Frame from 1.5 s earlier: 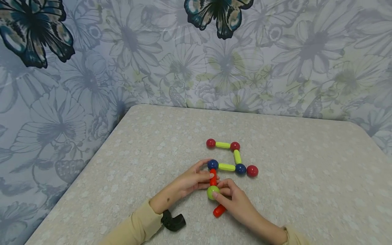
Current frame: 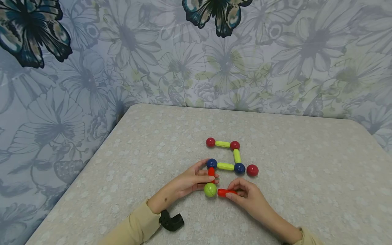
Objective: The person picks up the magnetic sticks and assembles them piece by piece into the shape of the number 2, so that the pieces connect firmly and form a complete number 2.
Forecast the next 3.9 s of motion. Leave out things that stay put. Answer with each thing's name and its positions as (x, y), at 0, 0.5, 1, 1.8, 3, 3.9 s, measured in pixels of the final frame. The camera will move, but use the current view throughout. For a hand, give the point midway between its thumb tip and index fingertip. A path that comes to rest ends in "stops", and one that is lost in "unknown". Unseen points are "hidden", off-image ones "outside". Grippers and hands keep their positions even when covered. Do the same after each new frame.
red magnetic ball: (252, 171) (252, 171) (252, 171) (251, 166) (249, 188) (241, 195)
right hand: (221, 192) (221, 190) (221, 188) (248, 167) (241, 186) (234, 193)

